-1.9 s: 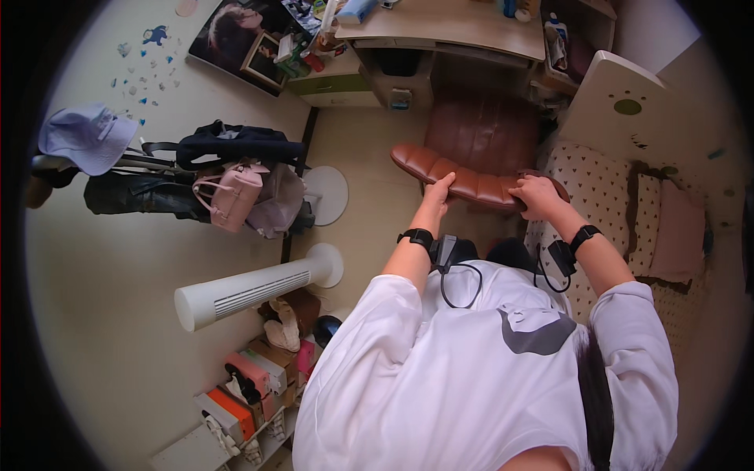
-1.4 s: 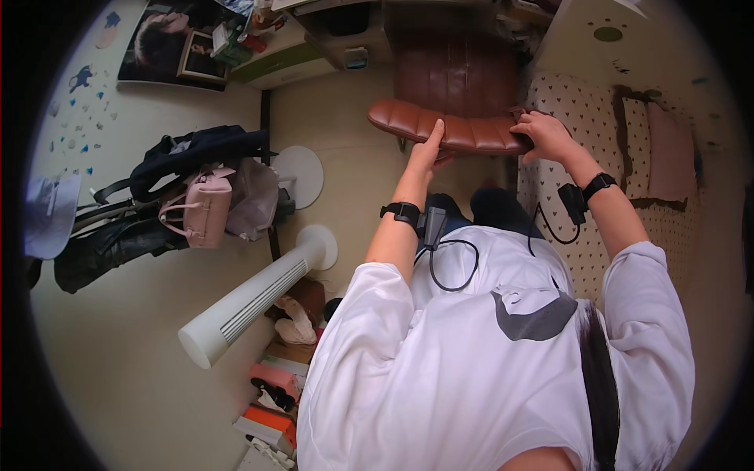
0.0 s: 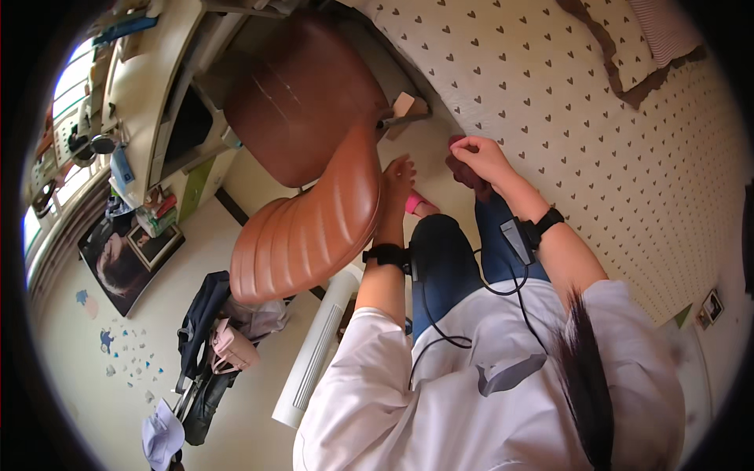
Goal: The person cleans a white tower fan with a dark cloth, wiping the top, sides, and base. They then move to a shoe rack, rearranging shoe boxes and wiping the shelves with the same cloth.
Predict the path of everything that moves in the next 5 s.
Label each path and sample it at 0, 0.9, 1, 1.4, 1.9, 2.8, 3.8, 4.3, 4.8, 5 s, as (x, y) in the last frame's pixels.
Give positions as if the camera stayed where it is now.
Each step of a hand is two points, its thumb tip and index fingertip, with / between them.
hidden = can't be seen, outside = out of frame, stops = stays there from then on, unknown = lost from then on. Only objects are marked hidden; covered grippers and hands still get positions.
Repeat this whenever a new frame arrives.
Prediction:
dark brown cloth: (465, 168) (421, 142) (423, 143) (433, 135) (426, 149) (319, 377) (203, 352) (216, 355) (223, 356) (228, 361)
beige fabric piece: (404, 106) (398, 109) (397, 110) (400, 146) (405, 170) (314, 349) (175, 406) (179, 402) (190, 428) (187, 432)
left hand: (407, 163)/(408, 155) (391, 125)/(388, 124) (389, 127)/(387, 125) (375, 149)/(388, 143) (409, 187)/(402, 178) (308, 346)/(299, 350) (170, 428)/(176, 436) (167, 415)/(165, 415) (179, 446)/(177, 437) (187, 455)/(183, 447)
right hand: (454, 149)/(454, 150) (412, 125)/(413, 119) (414, 127)/(415, 121) (414, 150)/(413, 131) (423, 175)/(419, 172) (285, 373)/(285, 364) (190, 351)/(194, 348) (204, 354)/(208, 352) (210, 354)/(214, 352) (213, 358)/(217, 356)

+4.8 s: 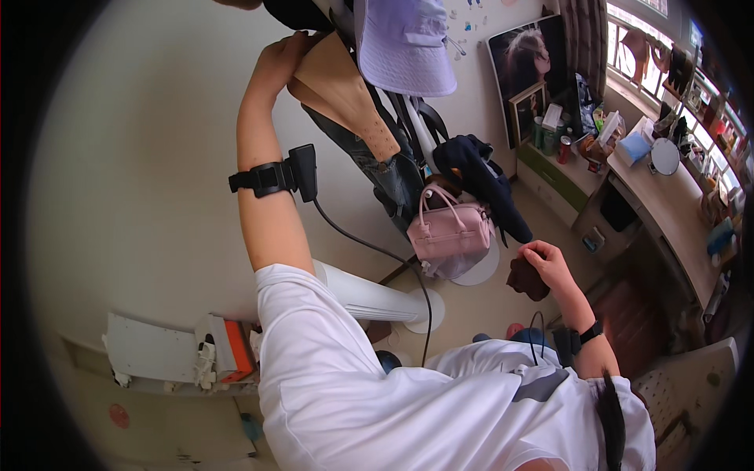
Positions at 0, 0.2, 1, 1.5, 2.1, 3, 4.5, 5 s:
dark brown cloth: (527, 277) (522, 285) (536, 339) (571, 353) (626, 410) (627, 400) (620, 375) (617, 370)
left hand: (300, 33)/(311, 39) (282, 47)/(296, 46) (540, 348)/(549, 317) (568, 360)/(580, 335) (616, 419)/(636, 409) (612, 416)/(631, 402) (597, 367)/(607, 336) unknown
right hand: (526, 251)/(521, 254) (524, 257)/(519, 260) (551, 322)/(547, 317) (581, 354)/(587, 341) (636, 406)/(637, 401) (639, 401)/(639, 396) (617, 385)/(625, 377) (614, 380)/(620, 372)

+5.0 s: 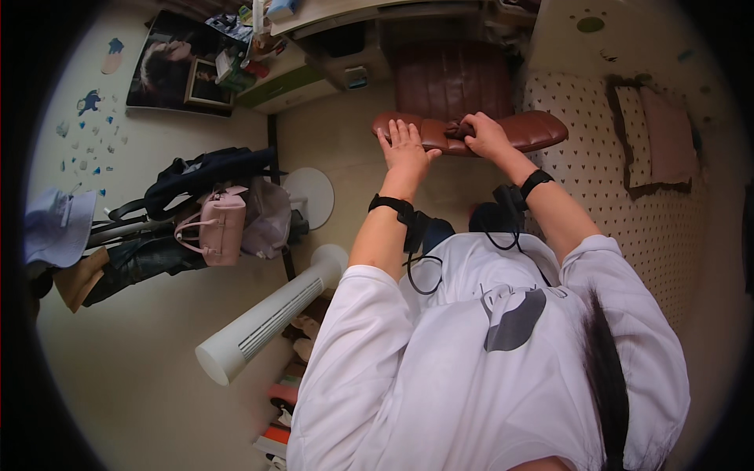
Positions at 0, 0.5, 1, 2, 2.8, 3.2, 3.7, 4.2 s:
dark brown cloth: (458, 130) (543, 123) (442, 139) (236, 369) (213, 382) (204, 369) (224, 394) (232, 382)
white tower fan: (266, 320) (266, 320) (266, 320) (266, 320) (266, 320) (266, 320) (256, 328) (245, 336)
right hand: (468, 138)/(464, 127) (554, 145)/(554, 129) (450, 139)/(443, 131) (229, 368)/(226, 357) (197, 362)/(197, 359) (191, 353)/(192, 348) (195, 357)/(198, 351) (190, 347)/(194, 343)

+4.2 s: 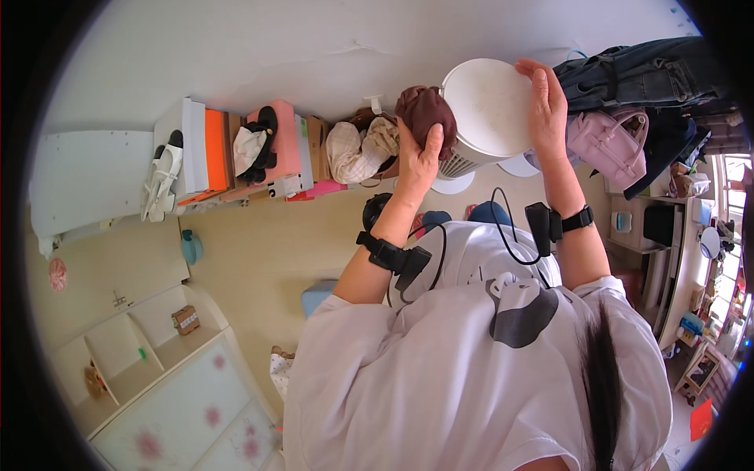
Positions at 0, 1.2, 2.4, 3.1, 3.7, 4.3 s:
dark brown cloth: (425, 115) (533, 81) (470, 145) (407, 143) (385, 162) (390, 158)
white tower fan: (478, 132) (488, 146) (478, 136) (409, 164) (385, 180) (363, 177)
left hand: (438, 125)/(414, 100) (550, 109)/(550, 59) (469, 122)/(447, 79) (381, 153)/(355, 115) (342, 195)/(321, 161) (320, 183)/(302, 153)
right hand: (538, 70)/(522, 64) (550, 74)/(535, 55) (469, 140)/(463, 121) (415, 152)/(401, 128) (396, 172)/(381, 153) (398, 167)/(383, 146)

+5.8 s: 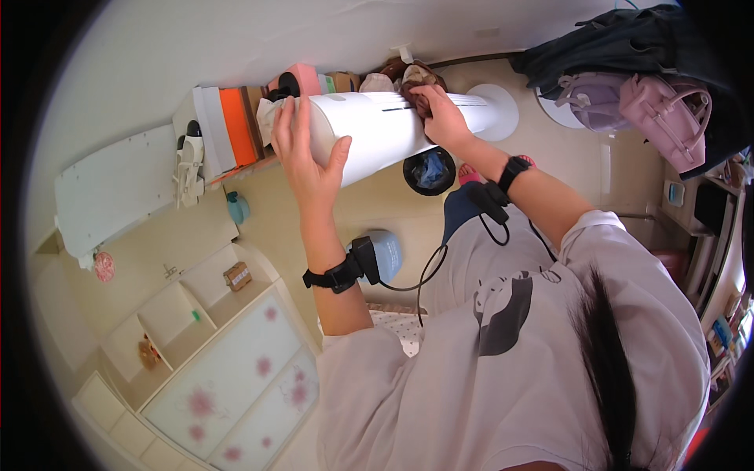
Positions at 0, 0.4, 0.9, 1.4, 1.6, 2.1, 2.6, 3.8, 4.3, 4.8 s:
dark brown cloth: (418, 99) (410, 100) (387, 100) (422, 120) (441, 118) (449, 113) (425, 84) (438, 147) (478, 86) (506, 101)
white tower fan: (386, 127) (376, 133) (374, 138) (364, 147) (362, 152) (362, 152) (363, 101) (494, 199) stops
left hand: (351, 135)/(307, 99) (345, 141)/(305, 106) (339, 156)/(307, 116) (304, 192)/(273, 170) (295, 201)/(265, 182) (294, 185)/(260, 175) (361, 101)/(325, 70) (446, 141)/(381, 104) (527, 135)/(535, 94) (513, 128)/(524, 105)
right hand: (428, 116)/(408, 92) (424, 117)/(406, 95) (407, 120)/(387, 89) (435, 134)/(423, 112) (454, 129)/(442, 109) (458, 122)/(449, 109) (435, 103)/(420, 74) (516, 157)/(471, 108) (570, 69)/(553, 37) (573, 73)/(550, 41)

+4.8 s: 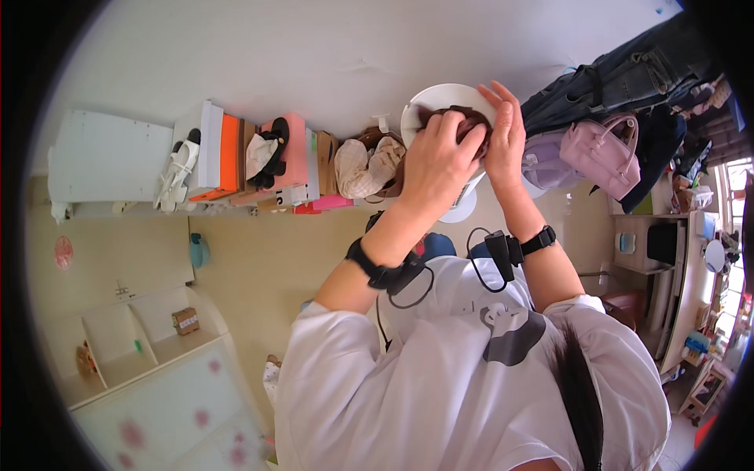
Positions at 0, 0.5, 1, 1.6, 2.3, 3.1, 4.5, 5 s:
dark brown cloth: (462, 124) (405, 149) (423, 160) (457, 185) (466, 178) (443, 177) (491, 168) (454, 190)
white tower fan: (454, 141) (434, 151) (435, 142) (450, 149) stops
left hand: (467, 146)/(474, 124) (402, 143)/(390, 136) (437, 167)/(415, 158) (469, 187)/(445, 173) (438, 187)/(410, 175) (421, 168)/(411, 156) (484, 178)/(485, 171) (436, 186)/(424, 173)
right hand: (509, 102)/(496, 87) (494, 92)/(487, 83) (500, 85)/(490, 76) (514, 116)/(507, 106) (491, 164)/(516, 145) (467, 189)/(487, 170) (503, 147)/(502, 127) (474, 184)/(486, 171)

